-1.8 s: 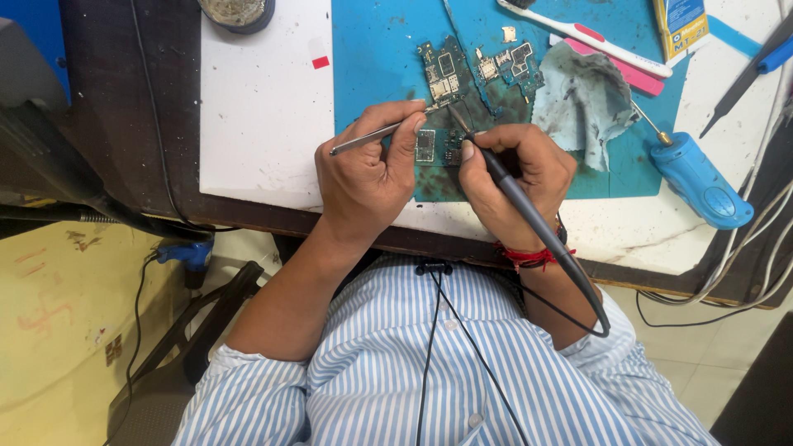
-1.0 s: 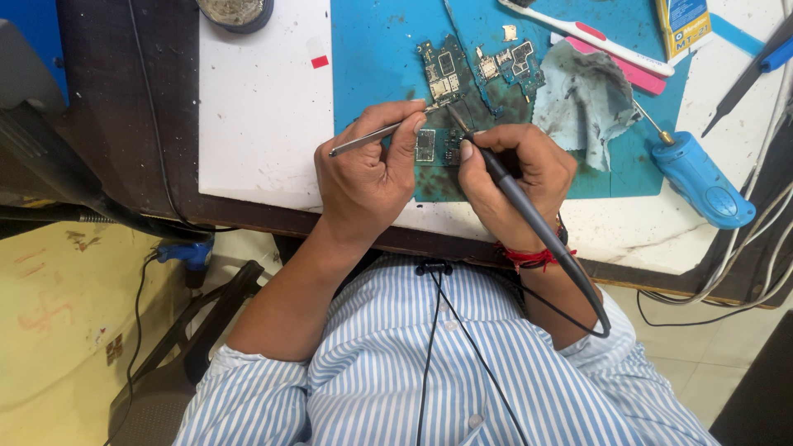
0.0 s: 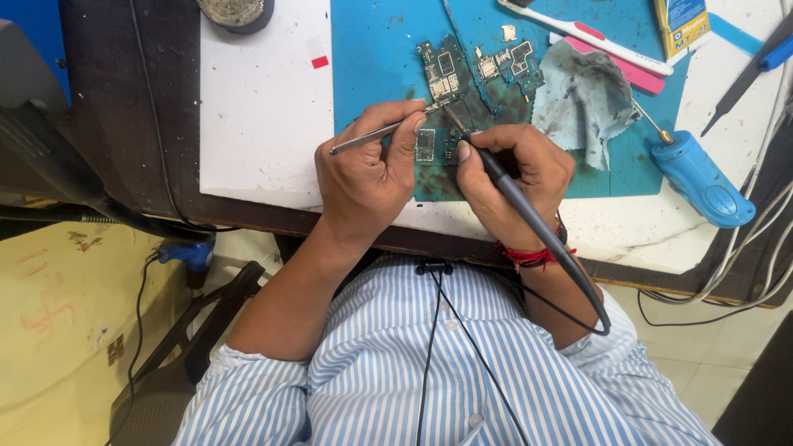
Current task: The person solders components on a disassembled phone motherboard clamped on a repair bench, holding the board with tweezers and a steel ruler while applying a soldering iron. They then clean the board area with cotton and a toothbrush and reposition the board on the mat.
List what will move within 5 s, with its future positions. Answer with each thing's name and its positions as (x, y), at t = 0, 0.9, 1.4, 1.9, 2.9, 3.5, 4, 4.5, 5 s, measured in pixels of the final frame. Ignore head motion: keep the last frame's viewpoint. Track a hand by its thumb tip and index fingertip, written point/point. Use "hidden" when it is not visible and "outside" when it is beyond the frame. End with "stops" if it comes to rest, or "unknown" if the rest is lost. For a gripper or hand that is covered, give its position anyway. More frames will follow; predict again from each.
grey soldering iron: (523, 206) (523, 206) (522, 206) (521, 207) (520, 206) (521, 206) (523, 205) (483, 186) (503, 191)
steel tweezers: (378, 134) (378, 133) (378, 132) (378, 133) (377, 133) (377, 132) (379, 130) (337, 112) (317, 95)
left hand: (420, 114)/(417, 106) (420, 114)/(417, 106) (420, 115)/(417, 105) (419, 115)/(416, 105) (418, 115)/(415, 105) (420, 114)/(417, 106) (420, 111)/(417, 104) (373, 97)/(378, 79) (343, 80)/(352, 62)
right hand: (468, 146)/(481, 139) (467, 146)/(480, 139) (466, 146)/(481, 141) (464, 147)/(477, 140) (462, 147)/(477, 140) (465, 146)/(477, 139) (469, 144)/(482, 136) (463, 149)/(465, 114) (469, 165)/(481, 127)

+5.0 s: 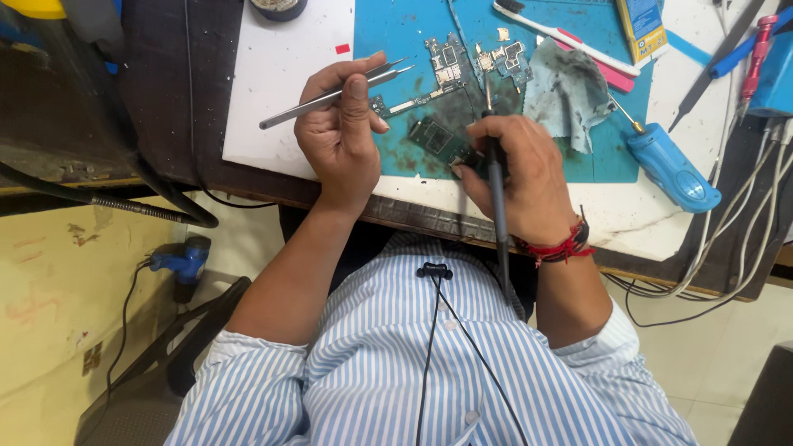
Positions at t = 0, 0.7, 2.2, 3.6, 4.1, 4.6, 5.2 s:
grey soldering iron: (497, 192) (451, 139) (460, 188) (492, 181) (492, 182) (493, 179) (491, 192)
steel tweezers: (333, 97) (320, 98) (293, 135) (445, 80) (447, 79) (443, 80) (422, 117)
phone motherboard with long narrow arm: (447, 73) (441, 66) (441, 129) stops
green rectangular circuit board: (450, 146) (560, 62) stops
left hand: (358, 83)/(366, 71) (338, 84)/(349, 72) (307, 122)/(314, 108) unknown
right hand: (465, 169)/(477, 133) (451, 105)/(433, 83) (428, 166)/(457, 141) (473, 128)/(478, 121) (472, 128)/(479, 124) (471, 131)/(478, 126) (459, 154)/(471, 150)

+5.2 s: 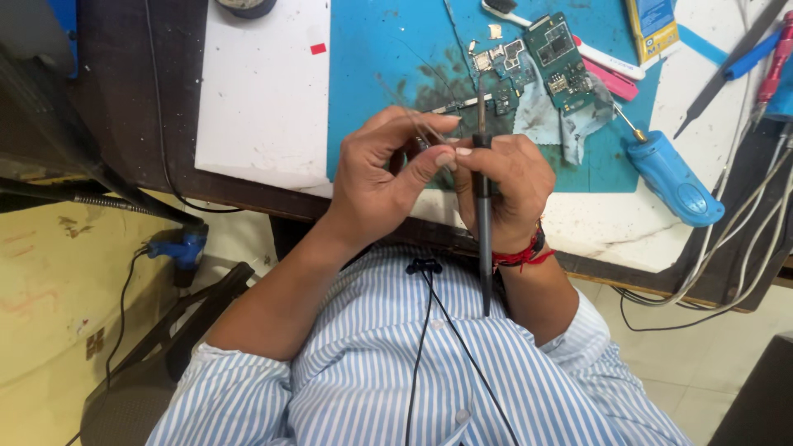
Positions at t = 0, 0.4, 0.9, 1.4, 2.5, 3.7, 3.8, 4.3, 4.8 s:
grey soldering iron: (483, 196) (492, 194) (449, 186) (521, 180) (500, 178) (519, 204) stops
steel tweezers: (411, 114) (357, 107) (295, 91) (325, 105) (347, 97) (358, 104) stops
left hand: (443, 157)/(443, 130) (388, 105)/(378, 82) (368, 103)/(353, 62) (386, 107)/(380, 83) (407, 104)/(393, 95) (410, 107)/(400, 104) stops
right hand: (451, 153)/(463, 152) (466, 137)/(476, 133) (415, 164)/(432, 128) (492, 138)/(517, 97) (467, 144)/(493, 108) (452, 152)/(462, 148) stops

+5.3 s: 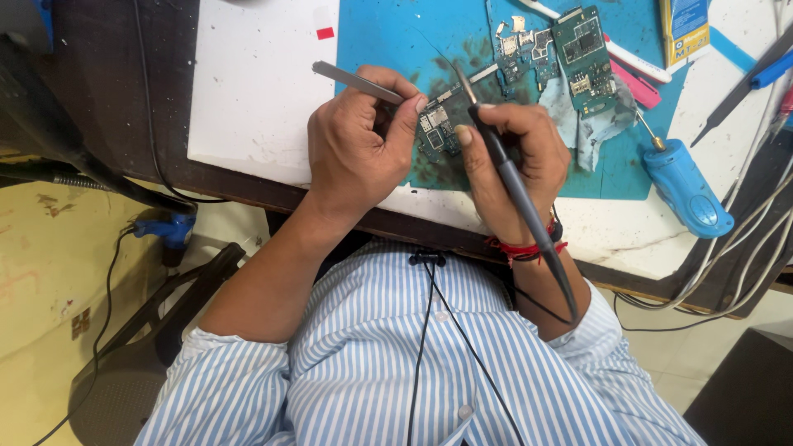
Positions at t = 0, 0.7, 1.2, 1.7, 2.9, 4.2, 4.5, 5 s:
grey soldering iron: (513, 183) (535, 190) stops
right hand: (465, 128)/(485, 117) (464, 133)/(472, 132) stops

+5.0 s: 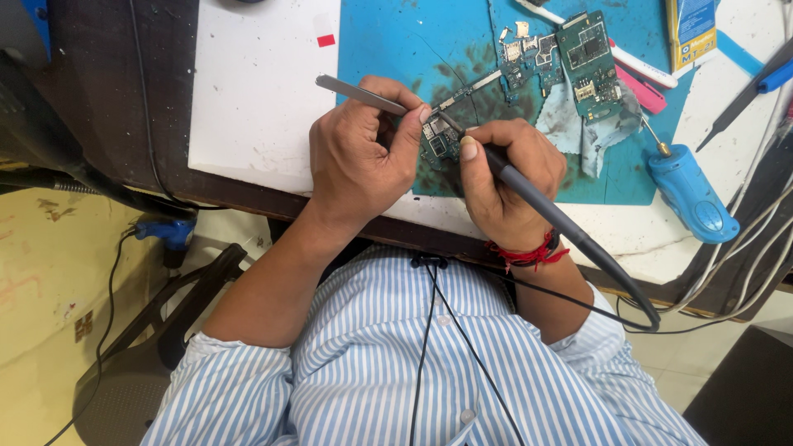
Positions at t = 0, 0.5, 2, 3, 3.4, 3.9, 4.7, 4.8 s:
grey soldering iron: (535, 196) (534, 196) (464, 186) (590, 193) (565, 190) stops
steel tweezers: (372, 98) (371, 98) (371, 96) (363, 92) (375, 99) (381, 109) (390, 117) (393, 117)
right hand: (470, 138)/(477, 139) (468, 137)/(477, 140) (423, 160)/(453, 121) (506, 138)/(514, 124) (485, 135)/(487, 134) stops

